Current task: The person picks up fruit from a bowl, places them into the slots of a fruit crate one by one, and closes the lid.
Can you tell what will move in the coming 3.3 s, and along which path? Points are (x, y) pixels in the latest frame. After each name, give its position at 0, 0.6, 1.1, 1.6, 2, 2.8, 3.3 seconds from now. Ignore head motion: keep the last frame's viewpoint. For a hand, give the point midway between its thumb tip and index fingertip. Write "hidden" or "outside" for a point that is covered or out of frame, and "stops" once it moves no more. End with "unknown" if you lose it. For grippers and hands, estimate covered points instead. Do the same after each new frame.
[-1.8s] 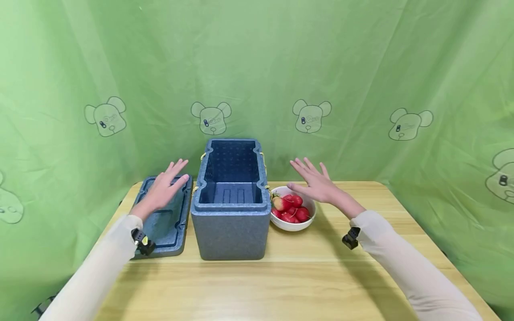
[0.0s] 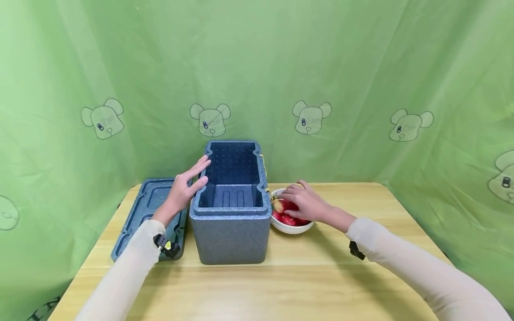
red and yellow strawberry with green leaves: (281, 205) (281, 205) (281, 205) (281, 203) (282, 199) (293, 185) (292, 163)
right hand: (294, 204) (293, 205) (293, 205) (292, 202) (293, 198) (305, 187) (304, 163)

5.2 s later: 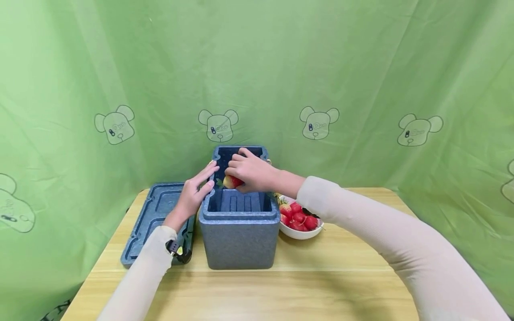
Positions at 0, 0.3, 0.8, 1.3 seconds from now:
red and yellow strawberry with green leaves: (232, 182) (232, 186) (239, 203) (239, 203)

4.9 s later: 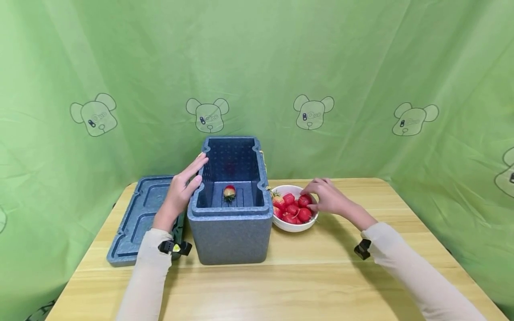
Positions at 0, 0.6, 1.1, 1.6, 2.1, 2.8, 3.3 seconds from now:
round red strawberry: (304, 202) (303, 201) (301, 195) (300, 186) (296, 170) (282, 147) (261, 141)
right hand: (316, 201) (314, 201) (313, 196) (312, 186) (309, 171) (294, 147) (274, 142)

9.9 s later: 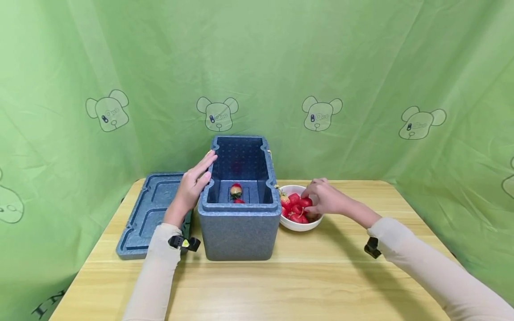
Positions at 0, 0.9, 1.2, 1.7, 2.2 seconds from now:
pointed red strawberry: (305, 202) (300, 184) (298, 175) (290, 162) (275, 151)
right hand: (316, 204) (311, 185) (309, 176) (300, 164) (285, 154)

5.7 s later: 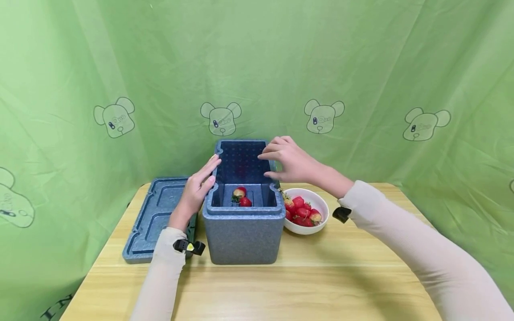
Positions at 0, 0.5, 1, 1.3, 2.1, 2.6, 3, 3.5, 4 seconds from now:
right hand: (274, 167) (298, 170) (305, 186) (308, 194) (308, 212) (311, 219) (307, 219) (304, 218) (302, 216)

